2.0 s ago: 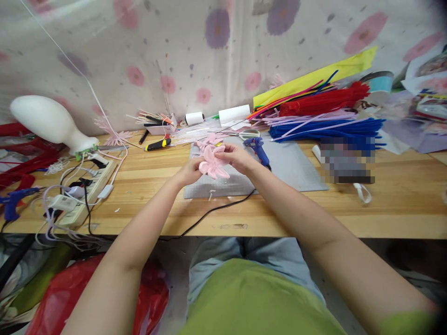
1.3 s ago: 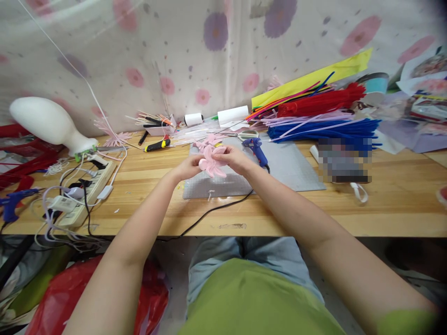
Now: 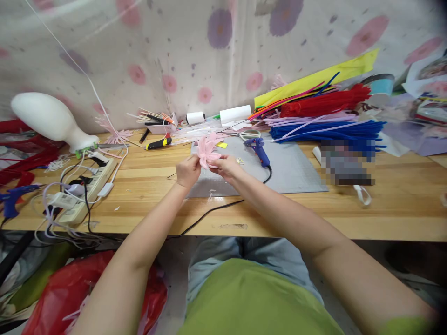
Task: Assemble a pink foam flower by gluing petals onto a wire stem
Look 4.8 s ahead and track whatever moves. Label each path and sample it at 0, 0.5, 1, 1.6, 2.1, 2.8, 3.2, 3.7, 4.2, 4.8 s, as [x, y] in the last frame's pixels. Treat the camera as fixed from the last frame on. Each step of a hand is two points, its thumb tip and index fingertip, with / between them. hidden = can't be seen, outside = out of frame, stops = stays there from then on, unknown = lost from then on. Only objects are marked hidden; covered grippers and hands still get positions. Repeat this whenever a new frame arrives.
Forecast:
pink flower on wire stem: [207, 154] [207, 153] [207, 153] [206, 154] [209, 156] [209, 155] [207, 156] [207, 160] [212, 163] [215, 163]
right hand: [204, 162]/[212, 157] [204, 158]/[208, 154] [204, 159]/[207, 154] [207, 160]/[212, 155] [208, 164]/[210, 158] [208, 162]/[214, 157] [205, 164]/[212, 160] [208, 162]/[212, 160] [211, 158]/[215, 158] [223, 161]/[227, 161]

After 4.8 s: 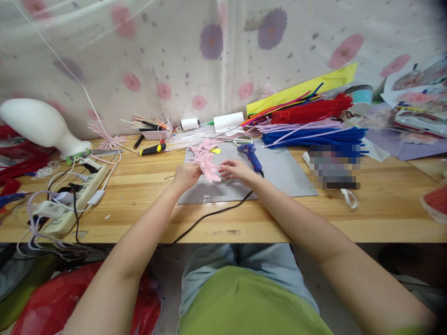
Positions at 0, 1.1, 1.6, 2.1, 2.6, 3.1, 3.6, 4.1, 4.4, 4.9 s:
left hand: [200, 170]/[202, 173] [200, 170]/[204, 175] [199, 171]/[204, 175] [202, 175]/[208, 178] [206, 175]/[204, 178] [200, 168]/[204, 173] [201, 176]/[203, 181] [199, 179]/[201, 185] stops
right hand: [216, 167]/[220, 167] [213, 161]/[212, 162] [209, 161]/[208, 161] [207, 162]/[208, 163] [208, 161]/[207, 160] [214, 159]/[209, 160] [212, 170]/[206, 167] [210, 174]/[211, 175] [211, 172]/[213, 176] [208, 177]/[213, 178]

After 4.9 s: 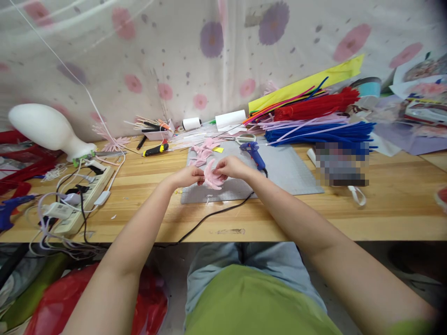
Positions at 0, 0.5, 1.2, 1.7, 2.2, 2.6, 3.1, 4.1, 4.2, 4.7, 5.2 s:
pink flower on wire stem: [212, 175] [213, 176] [210, 175] [211, 173] [211, 179] [210, 179] [211, 178] [210, 172] [210, 173] [209, 170] [204, 166]
left hand: [204, 179]/[203, 186] [203, 180]/[201, 185] [204, 179]/[198, 184] [206, 178]/[201, 181] [205, 181]/[199, 183] [203, 180]/[201, 183] [205, 175]/[204, 180] [206, 172]/[206, 177] [206, 172]/[206, 177] [204, 172]/[208, 170] [198, 170]/[198, 163]
right hand: [211, 176]/[216, 177] [214, 180]/[218, 177] [212, 171]/[209, 170] [212, 166]/[212, 168] [211, 172]/[210, 173] [209, 174]/[202, 168] [212, 166]/[210, 169] [210, 179]/[214, 179] [209, 179]/[214, 178] [213, 167]/[211, 164] [229, 172]/[229, 169]

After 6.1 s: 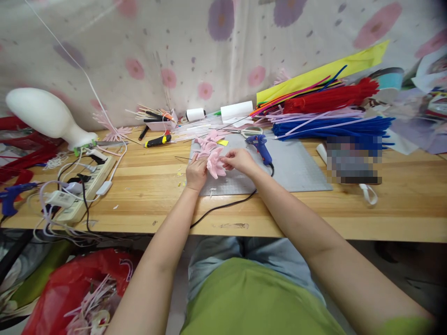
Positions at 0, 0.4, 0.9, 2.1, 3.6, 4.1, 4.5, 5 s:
pink flower on wire stem: [216, 165] [216, 165] [215, 165] [210, 155] [231, 145] [223, 138] [218, 136] [220, 135]
left hand: [208, 164]/[213, 162] [207, 164]/[213, 161] [207, 164]/[212, 163] [204, 161]/[205, 159] [229, 159]/[232, 162] [226, 153]/[222, 157] [225, 140]/[222, 146] [229, 138]/[225, 143]

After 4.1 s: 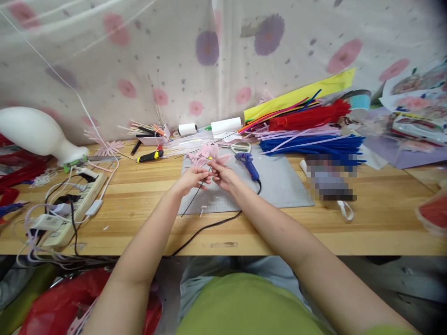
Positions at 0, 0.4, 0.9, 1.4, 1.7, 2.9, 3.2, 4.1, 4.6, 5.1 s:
pink flower on wire stem: [212, 158] [207, 156] [210, 155] [200, 151] [209, 173] [215, 176] [215, 176] [213, 175] [214, 174] [213, 170]
left hand: [215, 173]/[212, 176] [214, 160]/[212, 165] [218, 158]/[215, 162] [192, 158]/[196, 160] [203, 175]/[207, 174] [207, 178]/[211, 180] [208, 177]/[214, 179] [203, 177]/[206, 183] [208, 176]/[209, 182] [206, 175]/[209, 179]
right hand: [206, 160]/[209, 164] [202, 159]/[207, 165] [208, 169]/[210, 173] [216, 171]/[216, 171] [212, 174]/[209, 166] [215, 168]/[210, 161] [218, 170]/[215, 168] [214, 171]/[216, 172] [213, 169]/[216, 172] [214, 167]/[215, 167]

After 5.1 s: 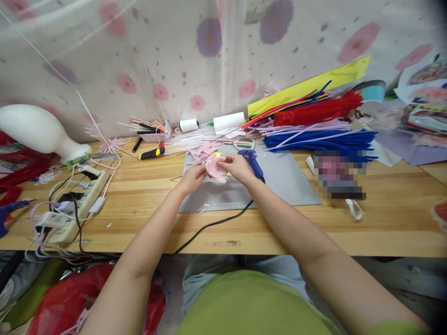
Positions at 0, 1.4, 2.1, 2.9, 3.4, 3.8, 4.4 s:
pink flower on wire stem: [216, 167] [213, 168] [199, 154] [192, 157] [181, 160] [182, 159] [176, 162]
left hand: [208, 173]/[212, 176] [208, 169]/[210, 170] [196, 157]/[198, 161] [186, 162]/[192, 159] [181, 167]/[184, 164] [183, 167]/[187, 163] [174, 168]/[181, 165]
right hand: [216, 164]/[217, 165] [213, 160]/[214, 161] [218, 162]/[219, 161] [224, 169]/[227, 175] [226, 169]/[229, 176] [225, 169]/[230, 177] [226, 173]/[230, 180]

